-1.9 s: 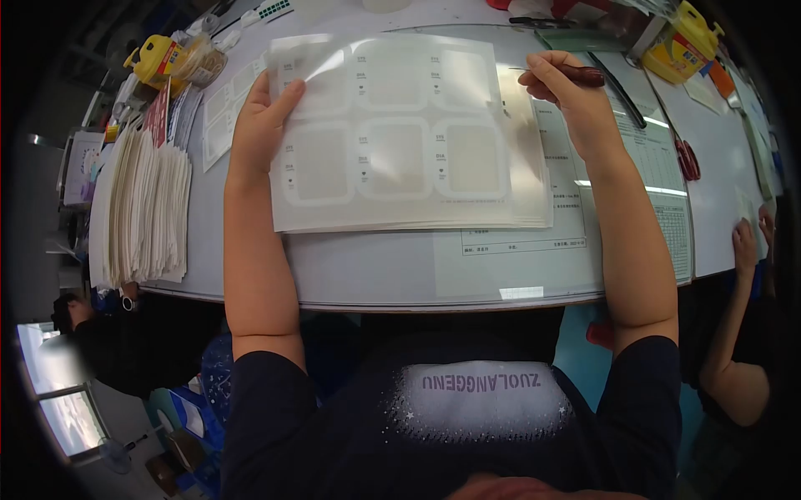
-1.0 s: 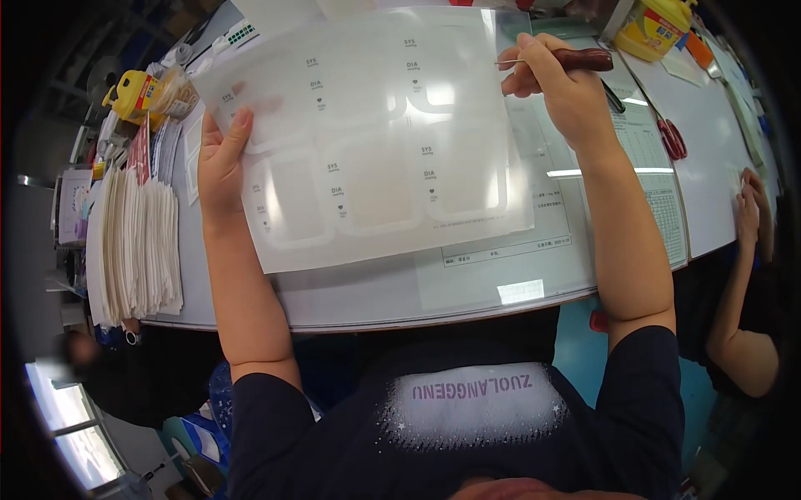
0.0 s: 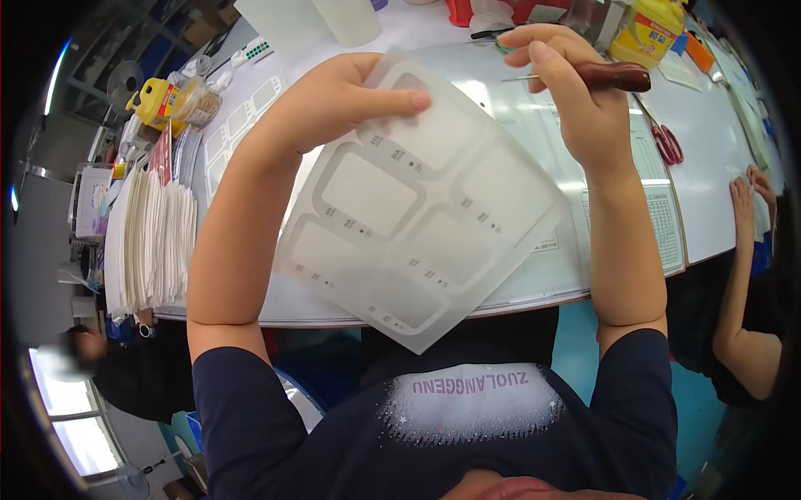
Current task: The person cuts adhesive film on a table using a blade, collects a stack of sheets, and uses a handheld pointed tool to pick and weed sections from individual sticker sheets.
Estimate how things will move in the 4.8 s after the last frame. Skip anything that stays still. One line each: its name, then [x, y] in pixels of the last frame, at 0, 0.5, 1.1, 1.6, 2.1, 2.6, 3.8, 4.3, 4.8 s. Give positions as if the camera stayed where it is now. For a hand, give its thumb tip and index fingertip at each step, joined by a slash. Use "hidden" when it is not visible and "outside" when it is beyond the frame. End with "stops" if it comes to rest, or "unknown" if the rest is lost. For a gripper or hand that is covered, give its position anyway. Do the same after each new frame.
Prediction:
awl with red-brown wooden handle: [596, 76] [515, 120] [493, 128] [552, 138] [572, 63] [503, 94] [482, 116] [469, 132] [592, 69]
translucent six-panel sticker sheet: [423, 200] [445, 228] [425, 228] [431, 220] [429, 178] [435, 226] [471, 198] [471, 200] [466, 159]
left hand: [431, 103]/[418, 95] [420, 132]/[427, 124] [410, 134]/[412, 123] [386, 120]/[386, 110] [336, 99]/[328, 82] [360, 154]/[389, 140] [416, 142]/[420, 116] [420, 145]/[420, 114] [377, 126]/[369, 84]
right hand: [528, 58]/[532, 83] [454, 109]/[469, 116] [437, 123]/[454, 125] [485, 88]/[495, 103] [529, 37]/[517, 59] [452, 98]/[475, 126] [432, 120]/[444, 119] [429, 128]/[441, 127] [526, 43]/[520, 51]

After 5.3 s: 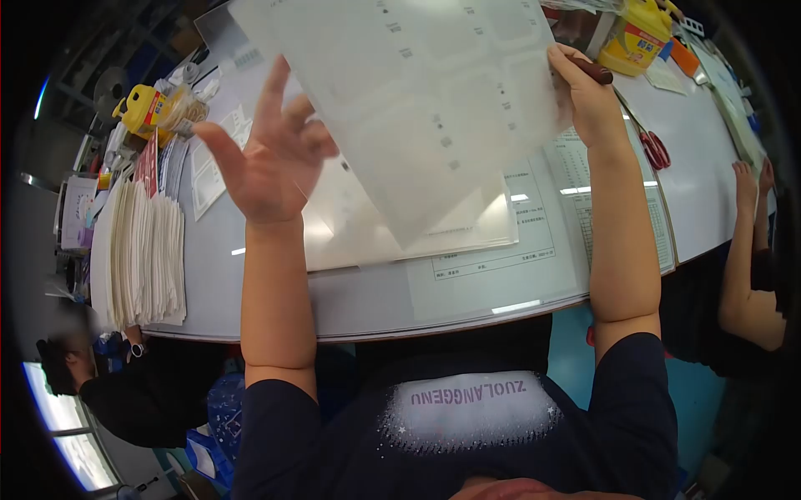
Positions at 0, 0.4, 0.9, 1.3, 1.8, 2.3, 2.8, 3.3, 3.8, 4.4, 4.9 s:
awl with red-brown wooden handle: [586, 67] [511, 129] [502, 135] [473, 155] [554, 84] [546, 92] [515, 106] [587, 79] [562, 86] [548, 85] [547, 87]
translucent six-panel sticker sheet: [425, 87] [440, 233] [429, 233] [431, 236] [416, 201] [436, 203] [443, 210] [385, 202] [183, 142] [245, 133] [238, 147]
translucent six-panel sticker sheet: [394, 187] [394, 187] [394, 187] [394, 187] [394, 187] [394, 187] [394, 187] [394, 187] [394, 187] [394, 187] [371, 170]
left hand: [207, 117]/[290, 55] [381, 130]/[404, 132] [424, 149]/[415, 141] [430, 155]/[421, 144] [370, 114]/[362, 102] [378, 118]/[372, 104] [398, 137]/[392, 116] [315, 114]/[313, 100] [121, 119]/[117, 104] [273, 110]/[255, 107] [401, 131]/[388, 98]
right hand: [552, 46]/[542, 49] [464, 129]/[473, 123] [441, 123]/[458, 134] [426, 143]/[446, 146] [542, 59]/[534, 83] [503, 63]/[504, 92] [470, 81]/[490, 104] [564, 46]/[552, 66] [539, 55]/[529, 76] [518, 59]/[514, 85] [511, 62]/[510, 88]

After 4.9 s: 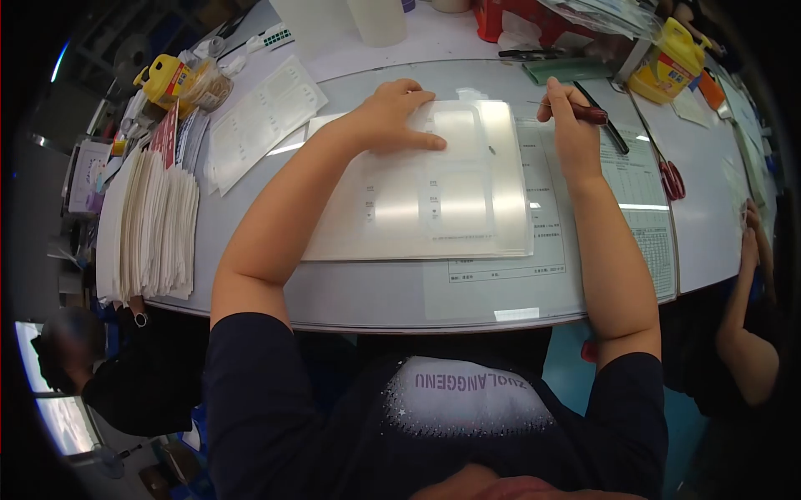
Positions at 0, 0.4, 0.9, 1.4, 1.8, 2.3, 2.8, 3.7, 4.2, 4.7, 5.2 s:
awl with red-brown wooden handle: [581, 111] [580, 113] [523, 151] [507, 155] [542, 147] [577, 115] [551, 133] [609, 92] [507, 161] [527, 146] [496, 162]
translucent six-panel sticker sheet: [407, 172] [468, 197] [474, 267] [433, 251] [444, 253] [450, 250] [448, 269] [491, 133] [465, 265] [454, 260] [456, 259]
left hand: [433, 133]/[422, 97] [438, 98]/[420, 83] [451, 158]/[446, 152] [445, 158]/[441, 150] [438, 149]/[431, 140] [298, 93]/[402, 109] [403, 159]/[419, 147] [281, 97]/[316, 67] [435, 166]/[435, 153] [442, 166]/[442, 149] [451, 174]/[449, 153]
right hand: [550, 82]/[545, 106] [543, 85]/[538, 106] [473, 145]/[488, 157] [458, 152]/[471, 155] [492, 123]/[495, 138] [536, 91]/[533, 112] [479, 139]/[492, 157] [620, 69]/[613, 63] [474, 151]/[477, 139] [476, 132]/[483, 141] [461, 147]/[479, 155]

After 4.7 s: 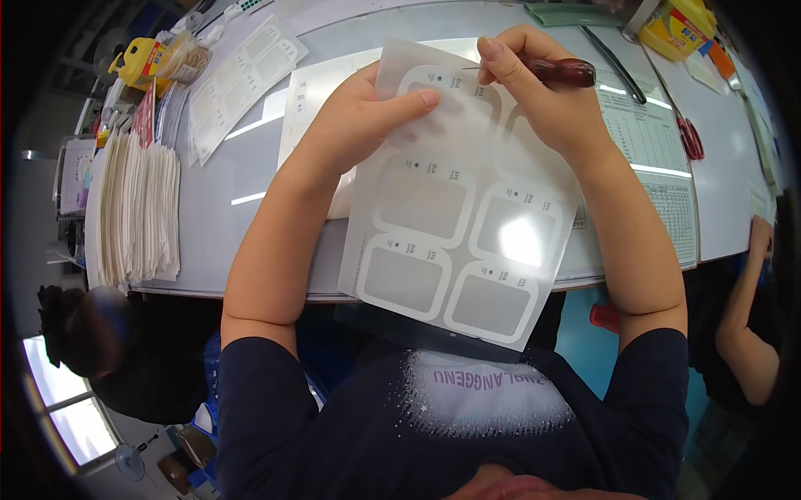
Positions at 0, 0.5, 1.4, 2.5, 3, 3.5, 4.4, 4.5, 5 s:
awl with red-brown wooden handle: [543, 70] [506, 91] [599, 42] [589, 53] [617, 44] [593, 45] [588, 41] [609, 39] [618, 39]
translucent six-panel sticker sheet: [463, 194] [465, 194] [488, 144] [491, 152] [367, 135] [238, 76] [227, 83] stops
translucent six-panel sticker sheet: [394, 127] [394, 127] [394, 127] [394, 127] [394, 127] [394, 127] [397, 102] [416, 107] [471, 150]
left hand: [439, 95]/[438, 81] [450, 105]/[446, 85] [383, 58]/[379, 38] [388, 59]/[385, 37] [308, 50]/[313, 38] [235, 41]/[213, 15] [378, 59]/[359, 32] [371, 41]/[352, 29] [402, 98]/[390, 91]
right hand: [479, 50]/[487, 67] [461, 71]/[484, 83] [555, 14]/[550, 47] [540, 30]/[533, 46] [590, 18]/[572, 15] [564, 19]/[549, 22] [569, 5]/[548, 23] outside/[550, 16] outside/[570, 28]

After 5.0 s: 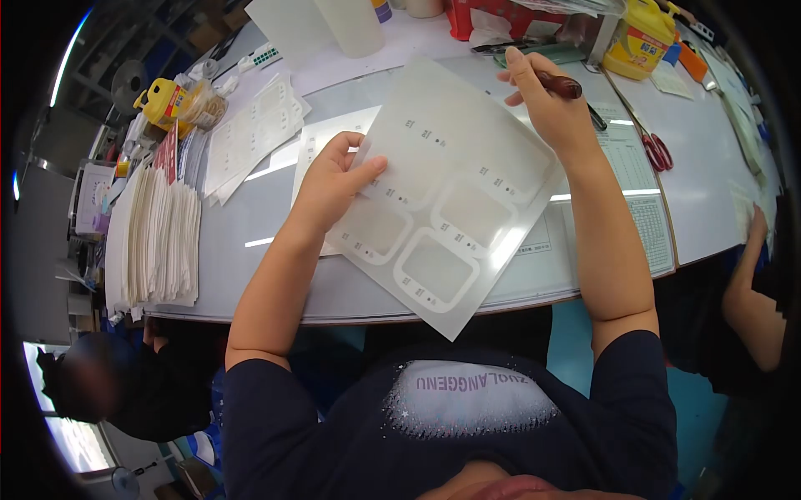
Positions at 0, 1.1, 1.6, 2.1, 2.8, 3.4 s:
awl with red-brown wooden handle: [548, 81] [484, 142] [491, 140] [548, 85] [545, 80] [498, 120]
translucent six-panel sticker sheet: [441, 194] [450, 243] [450, 243] [444, 198] [466, 176] [465, 243]
left hand: [384, 156]/[377, 150] [420, 164]/[414, 151] [422, 160]/[416, 144] [372, 131]/[367, 118] [377, 135]/[370, 112] [407, 184]/[409, 175]
right hand: [509, 51]/[512, 81] [441, 140]/[452, 146] [451, 126]/[460, 136] [507, 64]/[498, 76] [526, 60]/[520, 84] [450, 112]/[456, 123]

